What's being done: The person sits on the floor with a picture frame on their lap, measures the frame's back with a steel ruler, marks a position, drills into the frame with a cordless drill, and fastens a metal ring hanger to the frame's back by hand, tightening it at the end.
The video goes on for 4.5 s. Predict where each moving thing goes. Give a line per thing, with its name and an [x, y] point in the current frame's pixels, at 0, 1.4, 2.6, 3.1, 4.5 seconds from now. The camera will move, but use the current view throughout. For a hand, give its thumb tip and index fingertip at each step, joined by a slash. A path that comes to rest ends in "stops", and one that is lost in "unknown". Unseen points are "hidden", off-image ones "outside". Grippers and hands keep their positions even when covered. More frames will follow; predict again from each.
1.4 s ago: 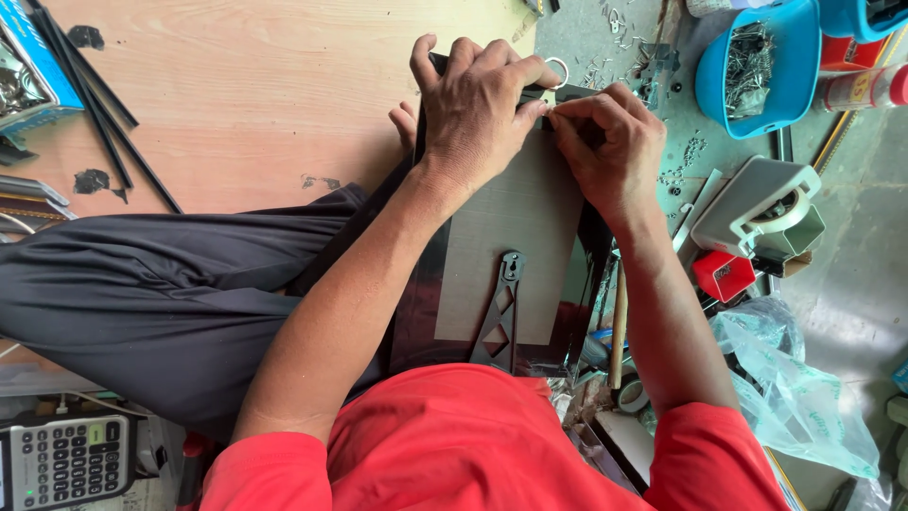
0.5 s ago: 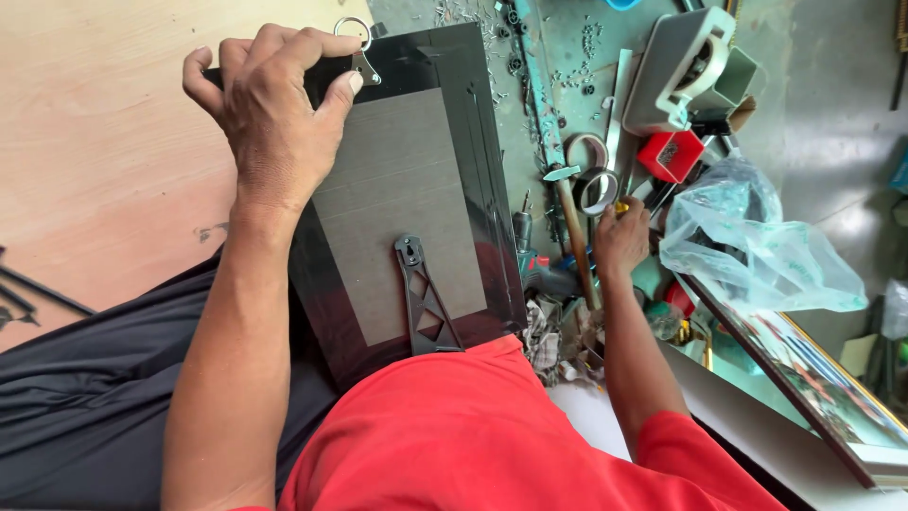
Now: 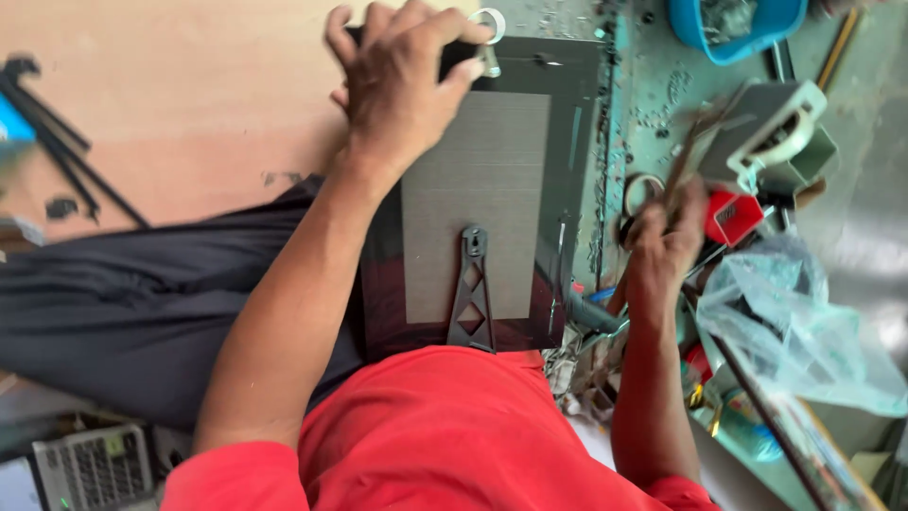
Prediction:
black picture frame: [472, 199] [476, 209] [459, 207] [449, 203] [449, 204]
metal ring hanger: [487, 45] [481, 54] [472, 51] [466, 48] [462, 49]
cordless drill: [590, 312] hidden [695, 89] [642, 60] [650, 30]
wooden-handled hammer: [667, 199] [625, 289] stops
left hand: [476, 63]/[477, 31] [475, 74]/[480, 47] [465, 71]/[469, 35] [460, 68]/[459, 34] [455, 66]/[456, 35]
right hand: [654, 206]/[678, 168] [593, 324]/[594, 286] [674, 154]/[675, 132] [610, 132]/[608, 69] [627, 119]/[628, 69]

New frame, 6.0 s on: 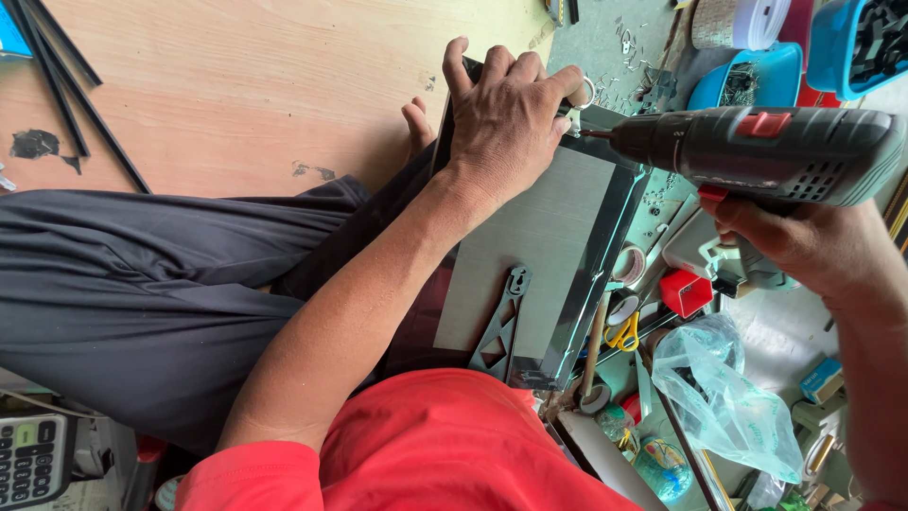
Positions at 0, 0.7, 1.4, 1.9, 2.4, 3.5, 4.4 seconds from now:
black picture frame: [522, 244] [516, 243] [526, 248] [546, 254] [549, 250] [549, 247] [561, 248]
metal ring hanger: [575, 111] [570, 110] [582, 109] [599, 122] [602, 120] [607, 117] [629, 117]
cordless drill: [759, 152] [732, 147] [798, 212] [623, 330] [611, 354] stops
left hand: [562, 121]/[579, 97] [557, 117]/[573, 99] [567, 129]/[580, 102] [582, 137]/[601, 114] [583, 139]/[602, 87] [583, 144]/[600, 93] [601, 144]/[626, 108]
right hand: [711, 210]/[718, 169] [702, 202]/[704, 149] [692, 231]/[707, 182] [600, 340]/[607, 327] [597, 264]/[600, 263] [678, 153]/[697, 147] [626, 142]/[642, 128]

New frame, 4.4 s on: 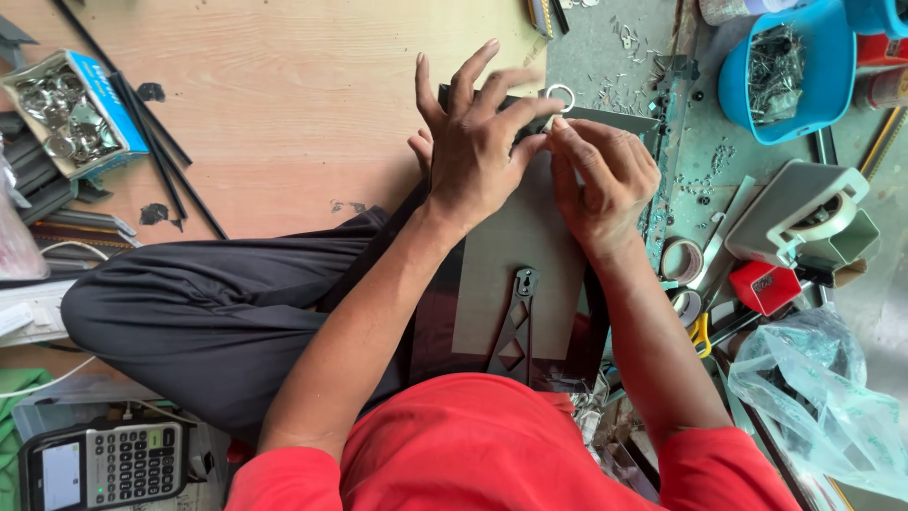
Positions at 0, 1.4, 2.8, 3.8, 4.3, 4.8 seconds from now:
wooden-handled hammer: hidden [654, 317] [702, 198] hidden hidden [667, 268]
left hand: [547, 140]/[554, 101] [540, 125]/[541, 122] [530, 110]/[536, 114] [537, 161]/[526, 92] [529, 168]/[518, 95] [531, 165]/[526, 90]
right hand: [557, 134]/[557, 119] [645, 334]/[666, 327] [681, 232]/[675, 218] [660, 208]/[677, 186] [704, 126]/[697, 120] [670, 211]/[677, 216]

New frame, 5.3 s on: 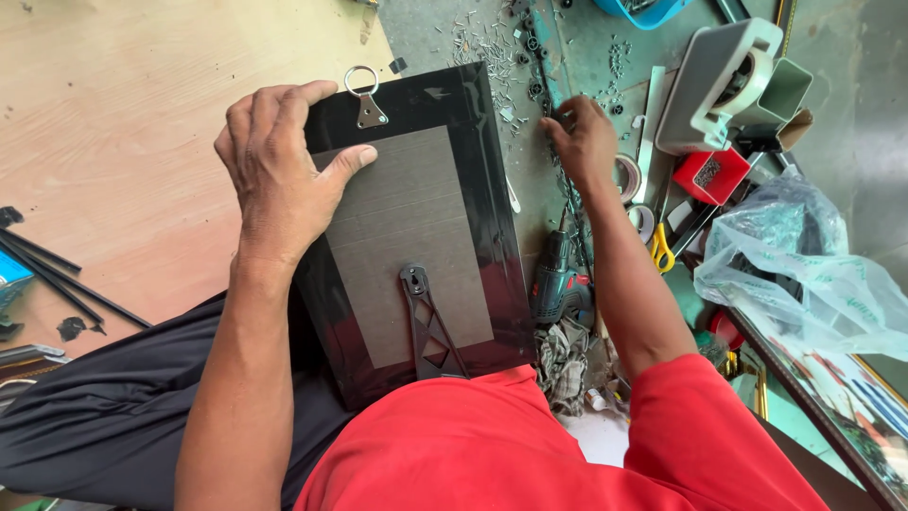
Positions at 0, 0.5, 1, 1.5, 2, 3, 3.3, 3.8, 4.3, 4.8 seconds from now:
metal ring hanger: [366, 98] [365, 98] [366, 99] [365, 99] [366, 99] [351, 104] [351, 101] [346, 106] stops
left hand: [377, 162]/[334, 93] [376, 162]/[331, 92] [378, 164]/[333, 94] [377, 163]/[335, 92] [375, 162]/[333, 94] [364, 166]/[317, 102] [364, 164]/[320, 102] [362, 168]/[315, 104] stops
right hand: [545, 120]/[563, 113] [549, 118]/[549, 107] [540, 128]/[545, 118] [533, 126]/[539, 115] [555, 122]/[556, 115] [527, 127]/[532, 128] [513, 122]/[514, 120] [525, 122]/[520, 111] [521, 120]/[525, 123] [506, 121]/[513, 121]

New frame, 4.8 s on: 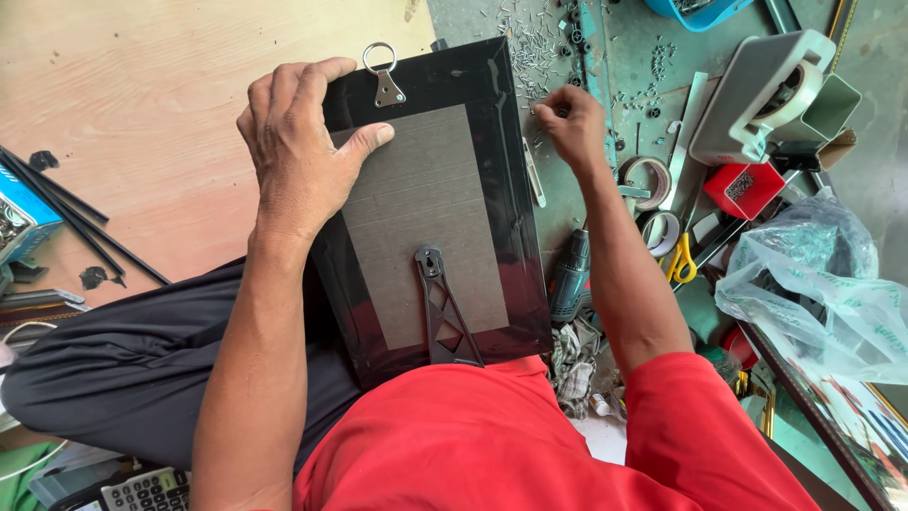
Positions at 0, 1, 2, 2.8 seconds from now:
black picture frame: [420, 219] [421, 221] [421, 229] [415, 238]
metal ring hanger: [383, 75] [383, 77] [390, 85] [393, 92]
right hand: [539, 110]/[547, 110] [567, 162]/[570, 159] [633, 107]/[642, 105] [629, 86]/[633, 91]

